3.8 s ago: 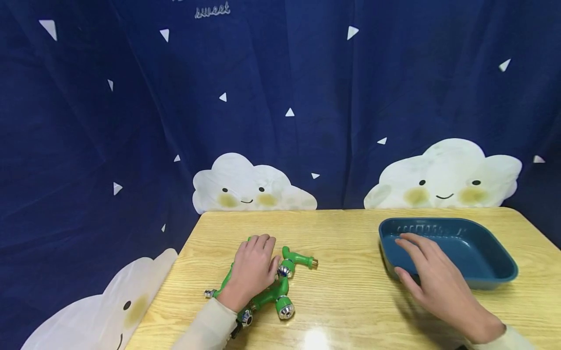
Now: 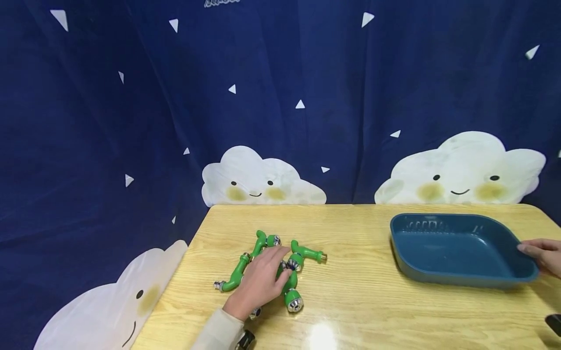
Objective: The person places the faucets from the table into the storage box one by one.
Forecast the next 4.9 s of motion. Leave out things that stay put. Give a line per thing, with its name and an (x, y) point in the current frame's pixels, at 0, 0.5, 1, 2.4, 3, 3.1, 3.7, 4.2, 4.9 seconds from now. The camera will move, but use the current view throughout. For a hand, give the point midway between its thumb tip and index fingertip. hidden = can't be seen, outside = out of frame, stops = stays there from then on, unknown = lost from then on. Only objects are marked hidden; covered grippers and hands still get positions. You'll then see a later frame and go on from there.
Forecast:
blue plastic storage box: hidden hidden (434, 258) (400, 269) (379, 269) (375, 269) (364, 272) stops
left hand: (294, 258) (294, 260) (296, 260) (296, 255) (293, 253) (293, 253) (288, 253) (286, 251) (283, 249)

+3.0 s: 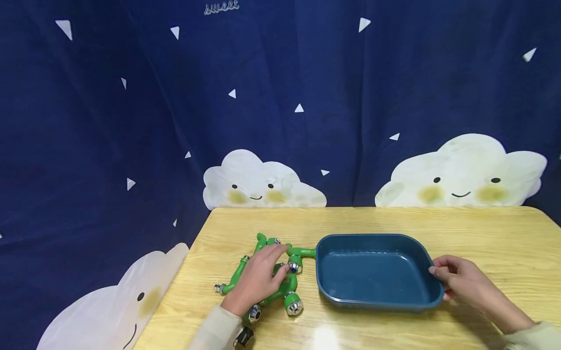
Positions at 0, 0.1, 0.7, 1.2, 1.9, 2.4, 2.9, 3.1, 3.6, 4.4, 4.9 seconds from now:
blue plastic storage box: (379, 271) (375, 272) (363, 275) stops
green faucet with chrome knob: (263, 242) (263, 242) (263, 242) (263, 242) (263, 242) (263, 242) (263, 242) (263, 242) (263, 245) (251, 239) (251, 238)
left hand: (293, 256) (292, 256) (288, 255) (286, 254) (282, 252) (269, 244) (258, 242) (259, 240) (262, 245) (256, 242) (259, 238)
right hand: (431, 269) (427, 269) (415, 274) (415, 267) stops

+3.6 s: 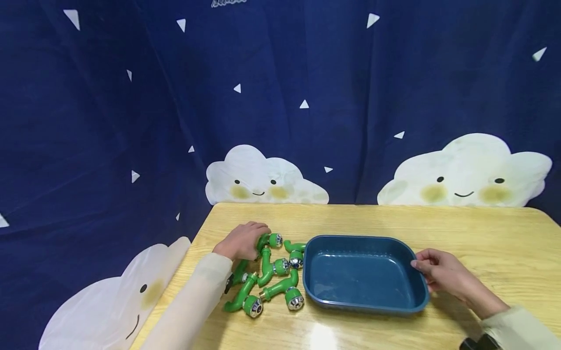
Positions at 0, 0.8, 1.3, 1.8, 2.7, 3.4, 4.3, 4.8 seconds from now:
green faucet with chrome knob: (266, 240) (253, 234) (253, 233) (250, 232) (250, 231) (250, 231) (254, 227) (265, 214)
left hand: (264, 240) (258, 237) (261, 233) (261, 231) (258, 231) (258, 234) (262, 227) (274, 215)

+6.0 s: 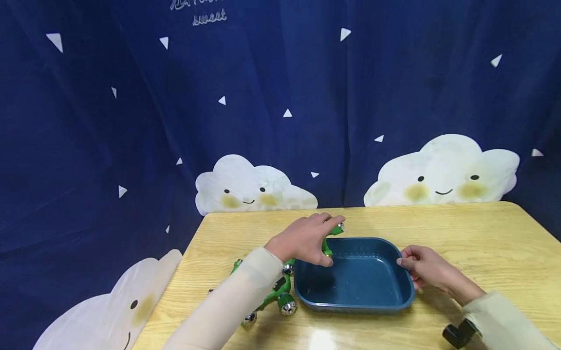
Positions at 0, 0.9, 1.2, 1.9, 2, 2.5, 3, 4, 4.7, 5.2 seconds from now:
green faucet with chrome knob: (328, 237) (351, 255) (352, 255) (365, 263) (367, 262) (372, 266) (378, 273) (374, 269) (375, 271) (377, 273)
left hand: (341, 240) (365, 261) (366, 262) (375, 269) (376, 269) (377, 272) (380, 277) (375, 275) (370, 281) (370, 281)

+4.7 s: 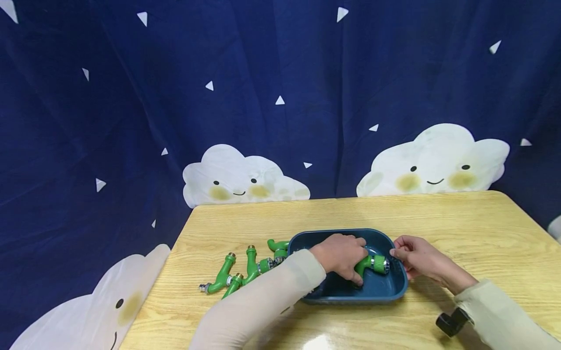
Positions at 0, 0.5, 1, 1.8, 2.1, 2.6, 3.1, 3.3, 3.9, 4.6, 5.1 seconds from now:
left hand: (364, 273) (364, 273) (366, 268) (369, 257) (352, 239) (321, 226) (294, 226) (288, 226) (269, 234) (275, 242) (286, 251)

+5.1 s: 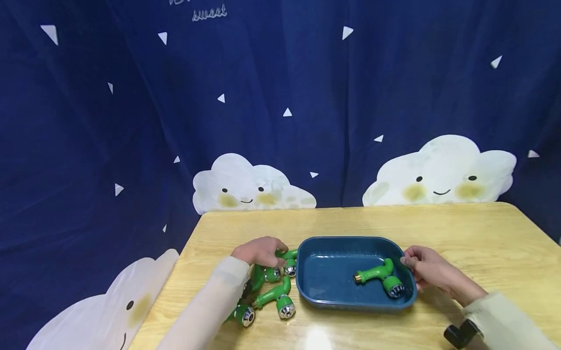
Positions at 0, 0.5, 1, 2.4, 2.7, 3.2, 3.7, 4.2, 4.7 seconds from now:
green faucet with chrome knob: (289, 257) (291, 256) (290, 245) (287, 241) (286, 251) (287, 246) (287, 247) (287, 246) (279, 245)
left hand: (292, 257) (296, 261) (292, 256) (295, 245) (296, 245) (295, 241) (294, 243) (289, 241) (277, 232)

